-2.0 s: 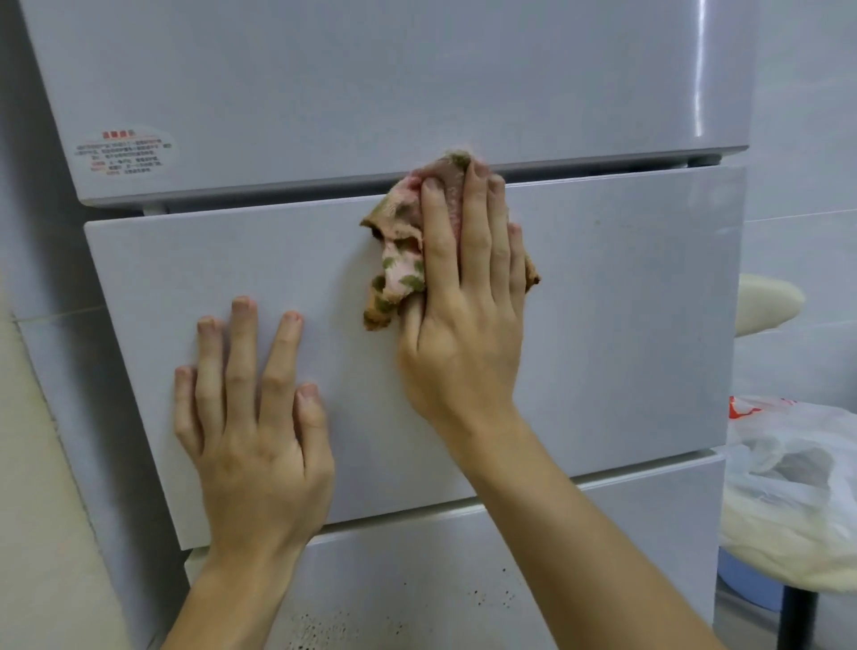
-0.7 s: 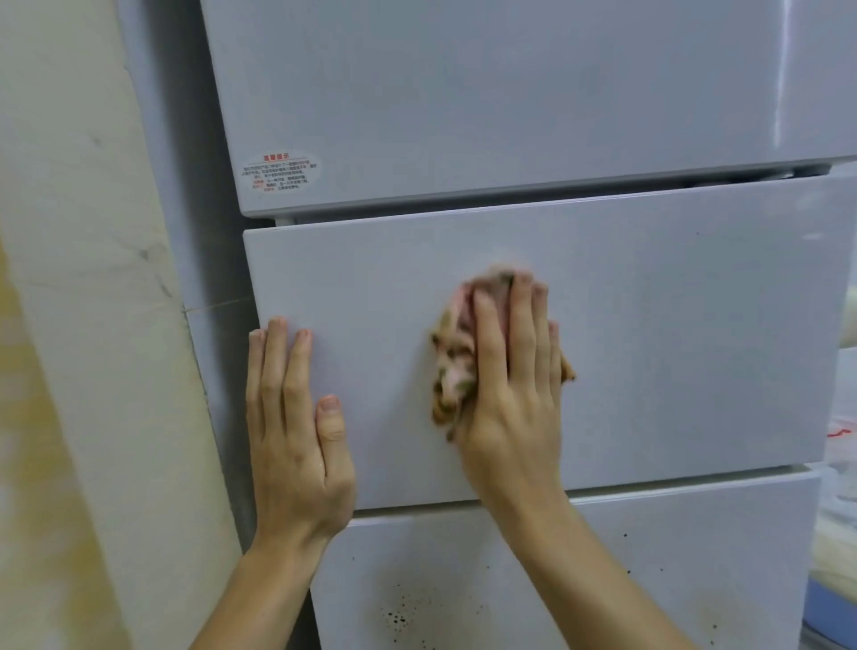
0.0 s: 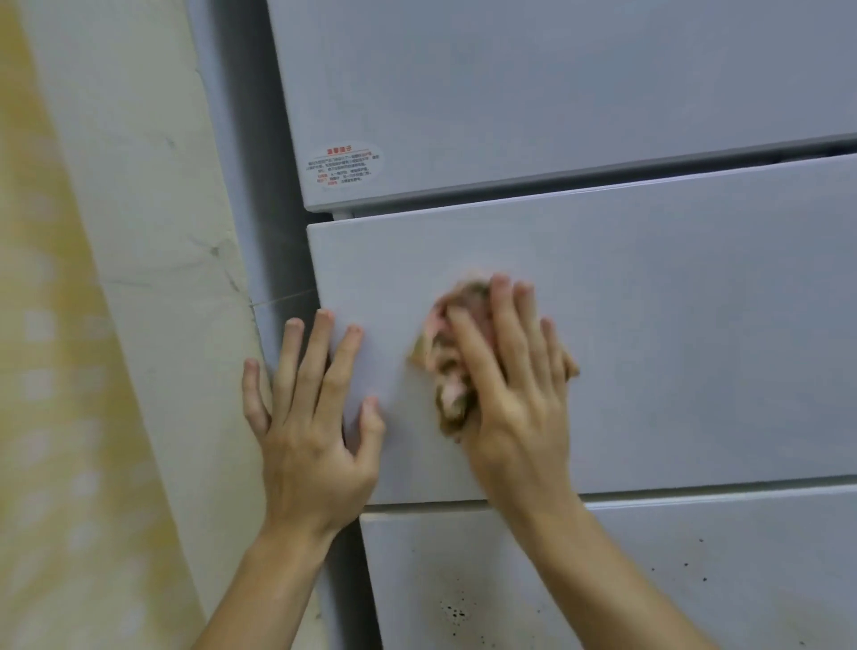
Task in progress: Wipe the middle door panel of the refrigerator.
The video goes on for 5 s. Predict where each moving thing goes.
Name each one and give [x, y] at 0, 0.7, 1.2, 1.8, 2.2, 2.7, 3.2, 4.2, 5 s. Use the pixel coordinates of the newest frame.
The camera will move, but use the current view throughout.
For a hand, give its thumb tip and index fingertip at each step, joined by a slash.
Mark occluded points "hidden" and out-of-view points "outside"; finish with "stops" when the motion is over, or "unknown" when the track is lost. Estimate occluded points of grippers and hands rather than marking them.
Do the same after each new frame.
pink floral cleaning cloth: [475, 352] [417, 385] [342, 425] [372, 434] [454, 510] [476, 511] [540, 613] [471, 615] [514, 604]
left hand: [365, 394]/[348, 328] [317, 408]/[292, 331] [277, 399]/[263, 331] [279, 394]/[264, 335] [376, 450]/[366, 399] [473, 499]/[493, 500] [473, 512]/[488, 525] [391, 476]/[450, 461] [353, 515]/[365, 503]
right hand: [471, 354]/[471, 301] [426, 375]/[412, 316] [345, 429]/[323, 402] [397, 439]/[366, 402] [483, 520]/[476, 465] [522, 523]/[493, 494] [546, 514]/[539, 536] [505, 632]/[491, 649] [667, 460]/[683, 438]

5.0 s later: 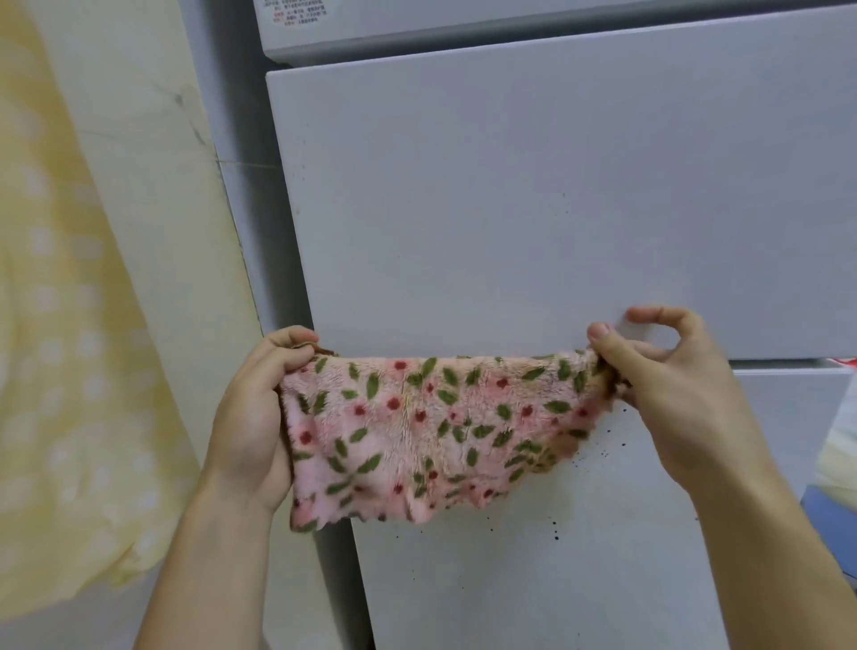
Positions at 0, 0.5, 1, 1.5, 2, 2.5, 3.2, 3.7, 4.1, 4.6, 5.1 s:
pink floral cleaning cloth: [439, 429] [464, 402] [483, 387] [543, 483] [440, 475] [439, 409] [446, 420] [452, 435] [403, 470] [388, 360] [387, 289]
left hand: [308, 354]/[316, 341] [326, 370]/[330, 336] [315, 351]/[321, 352] [492, 426]/[489, 453] [404, 360]/[438, 368] [390, 355]/[382, 325] [384, 386]/[390, 361] [378, 332]/[405, 337] [378, 392]/[405, 367] [358, 316]/[345, 308] [254, 258]/[238, 215]
right hand: [593, 322]/[616, 308] [595, 350]/[593, 311] [628, 289]/[602, 298] [530, 324]/[521, 310] [517, 350]/[512, 470] [493, 360]/[503, 348] [495, 362]/[504, 352] [468, 357]/[441, 381] [444, 396]/[431, 372] [418, 334]/[439, 321] [345, 307]/[359, 244]

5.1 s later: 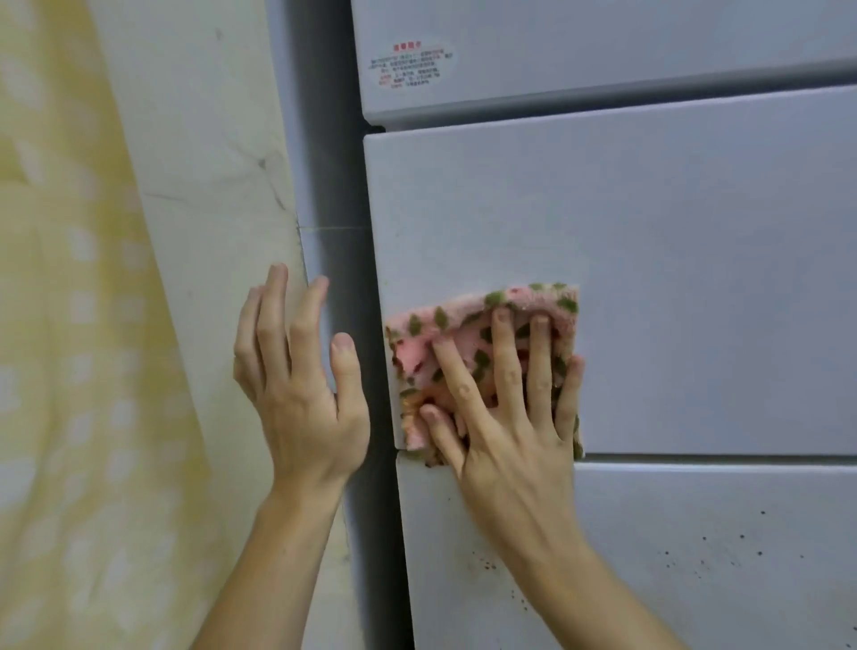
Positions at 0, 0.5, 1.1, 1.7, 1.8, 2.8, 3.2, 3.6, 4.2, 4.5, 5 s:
pink floral cleaning cloth: [482, 369] [419, 244] [423, 190] [560, 354] [592, 266] [685, 254] [718, 325] [810, 156] outside outside outside
left hand: [331, 334]/[315, 286] [307, 280]/[280, 217] [307, 281]/[285, 220] [444, 346]/[431, 274] [450, 337]/[439, 269] [516, 324]/[503, 264] [570, 327]/[549, 263] [584, 312]/[565, 237] [679, 300]/[669, 216] [707, 304]/[720, 226] [789, 314]/[734, 233]
right hand: [430, 387]/[451, 317] [389, 268]/[406, 197] [383, 203]/[403, 128] [525, 361]/[548, 292] [543, 262]/[580, 185] [638, 296]/[663, 221] [689, 314]/[710, 244] [736, 191]/[800, 109] [845, 204]/outside outside outside

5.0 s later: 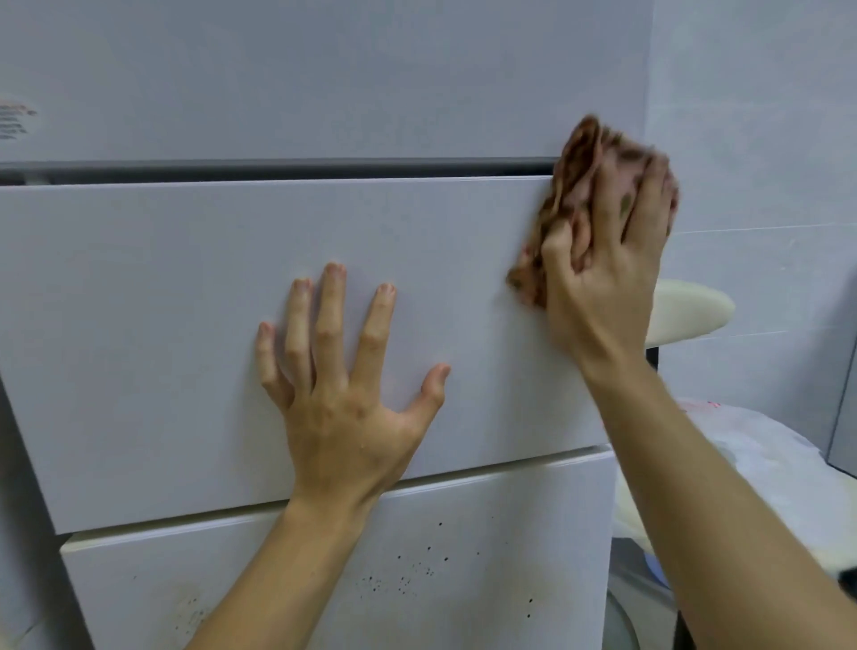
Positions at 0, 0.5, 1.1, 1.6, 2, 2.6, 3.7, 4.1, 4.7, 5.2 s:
pink floral cleaning cloth: [593, 214] [603, 404] [608, 333] [521, 430] [510, 372] [435, 411] [426, 283] [304, 443] [247, 437] [217, 303]
left hand: [424, 356]/[372, 290] [424, 359]/[370, 294] [399, 362]/[372, 294] [357, 374]/[344, 303] [304, 399]/[291, 324] [254, 423]/[250, 343] [215, 424]/[197, 349] [155, 428]/[131, 354] [123, 428]/[97, 354] [33, 436]/[14, 362]
right hand: [568, 231]/[614, 163] [588, 409]/[603, 404] [604, 327]/[632, 302] [473, 431]/[550, 393] [488, 366]/[540, 315] [390, 422]/[422, 366] [362, 296]/[402, 246] [264, 453]/[271, 408] [192, 460]/[188, 398] [138, 343]/[155, 283]

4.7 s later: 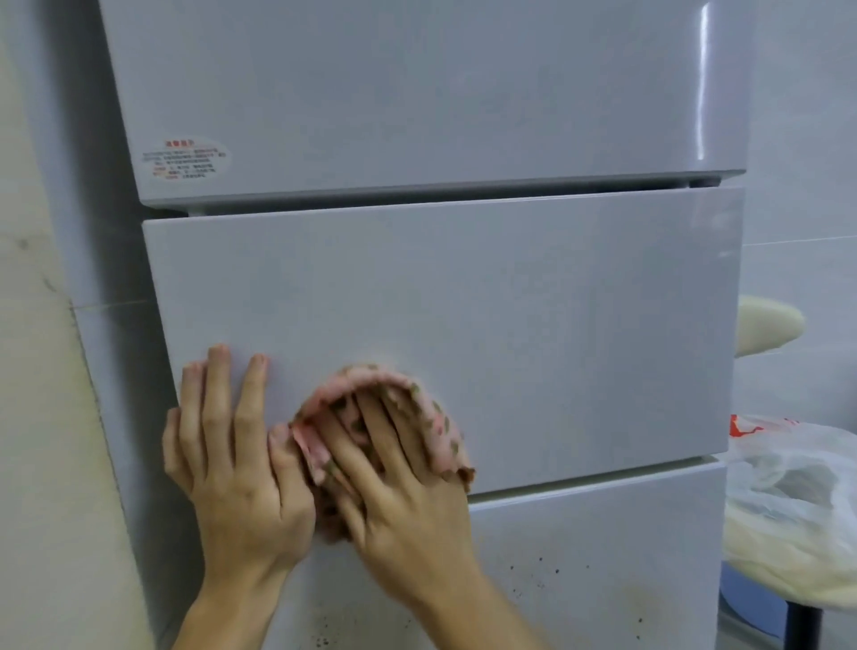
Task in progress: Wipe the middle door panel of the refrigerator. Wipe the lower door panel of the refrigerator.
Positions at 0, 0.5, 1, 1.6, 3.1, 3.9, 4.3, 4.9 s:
pink floral cleaning cloth: [378, 442] [355, 316] [458, 410] [323, 482] outside outside outside [461, 632]
left hand: [272, 432]/[251, 363] [206, 437]/[187, 370] [210, 455]/[190, 385] [233, 460]/[204, 397] [367, 592]/[392, 581] [476, 612]/[467, 604] [367, 550]/[402, 622] outside/[422, 642]
right hand: [330, 463]/[325, 404] [290, 353]/[302, 299] [407, 424]/[418, 378] [288, 506]/[273, 453] [574, 452]/[508, 527] [462, 524]/[442, 549] [471, 581]/[463, 505] [510, 569]/[497, 469]

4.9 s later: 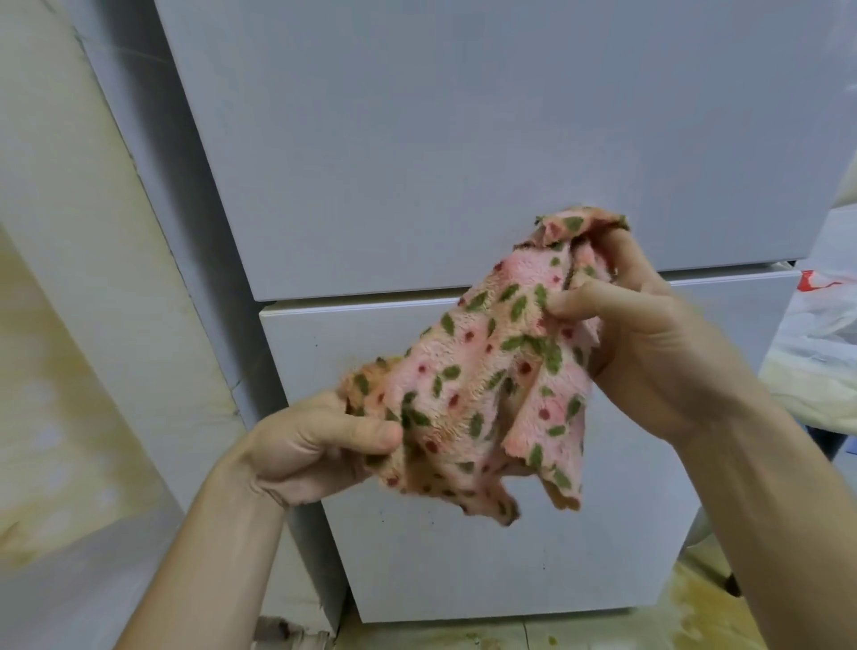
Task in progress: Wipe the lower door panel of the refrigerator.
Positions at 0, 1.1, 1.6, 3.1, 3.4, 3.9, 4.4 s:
pink floral cleaning cloth: [489, 375] [466, 374] [448, 405] [419, 417] [397, 436] [436, 430] [455, 423]
left hand: [418, 421]/[452, 391] [296, 356]/[295, 335] [269, 336]/[287, 348] [394, 372]/[430, 376] [396, 390]/[426, 398] [376, 360]/[412, 401] [338, 355]/[373, 350]
right hand: [543, 323]/[540, 237] [578, 308]/[587, 291] [582, 304]/[566, 329] [483, 343]/[491, 360] [436, 424]/[428, 383] [449, 384]/[448, 399] [433, 337]/[435, 364]

